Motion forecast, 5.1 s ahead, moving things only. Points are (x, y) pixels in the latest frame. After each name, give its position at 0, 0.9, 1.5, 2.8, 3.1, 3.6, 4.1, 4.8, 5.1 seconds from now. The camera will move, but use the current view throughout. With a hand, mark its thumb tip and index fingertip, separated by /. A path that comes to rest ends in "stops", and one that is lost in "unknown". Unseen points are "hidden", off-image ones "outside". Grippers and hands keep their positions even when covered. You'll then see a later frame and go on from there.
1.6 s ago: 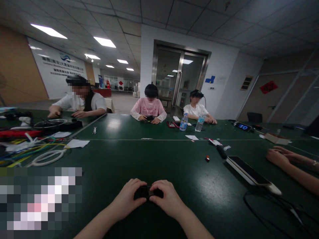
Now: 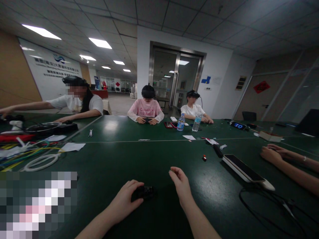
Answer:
small black metal-tipped piece: (174, 173) (151, 193) stops
right hand: (170, 171)/(170, 168) (148, 200)/(145, 193) (149, 202)/(146, 189) (151, 199)/(147, 191) (151, 199)/(147, 192) (151, 199)/(147, 191) (148, 202)/(147, 192) stops

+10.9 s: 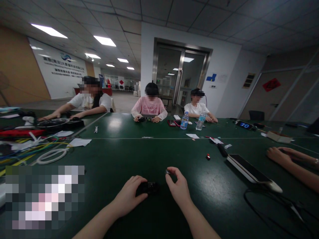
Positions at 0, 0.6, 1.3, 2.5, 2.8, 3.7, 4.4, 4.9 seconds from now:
small black metal-tipped piece: (171, 176) (171, 176) (156, 189) (157, 190) (157, 189) (158, 187) (172, 175) (175, 172)
right hand: (167, 175)/(166, 169) (166, 175)/(167, 167) (152, 195)/(149, 188) (152, 196)/(150, 187) (153, 195)/(151, 188) (153, 192)/(152, 186) (168, 174)/(168, 166) (173, 171)/(172, 165)

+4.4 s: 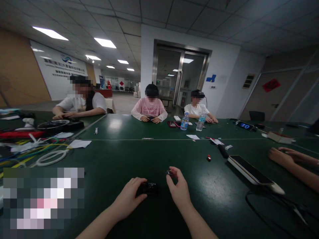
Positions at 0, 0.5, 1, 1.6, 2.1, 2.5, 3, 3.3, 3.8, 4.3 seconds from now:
small black metal-tipped piece: (172, 177) (175, 174) (174, 177) (164, 184) (156, 192) (157, 191) (157, 190) stops
right hand: (168, 176)/(169, 168) (173, 173)/(172, 167) (169, 176)/(170, 170) (159, 184)/(158, 178) (151, 197)/(149, 189) (155, 197)/(149, 186) (155, 194)/(151, 187) (154, 192)/(150, 188) (154, 192)/(150, 188) (154, 192)/(150, 184)

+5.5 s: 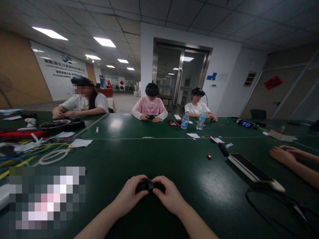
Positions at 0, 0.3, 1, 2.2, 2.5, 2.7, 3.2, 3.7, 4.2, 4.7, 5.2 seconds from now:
small black metal-tipped piece: (158, 187) (156, 188) (156, 189) (156, 189) (156, 189) (156, 189) (158, 187) (168, 178) (180, 170) (177, 173) (160, 183)
right hand: (155, 191)/(151, 183) (154, 195)/(150, 182) (153, 193)/(149, 185) (152, 194)/(151, 187) (152, 194)/(151, 187) (152, 194)/(151, 187) (154, 191)/(152, 184) (163, 177)/(163, 172) (177, 169)/(179, 163) (173, 170)/(173, 166) (156, 185)/(155, 178)

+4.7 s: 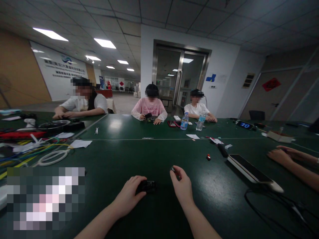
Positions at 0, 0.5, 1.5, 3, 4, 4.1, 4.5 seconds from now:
small black metal-tipped piece: (176, 173) (160, 183) (156, 187) stops
right hand: (172, 171)/(173, 166) (156, 186)/(154, 178) (155, 192)/(151, 182) (156, 191)/(152, 180) (152, 193)/(150, 185) stops

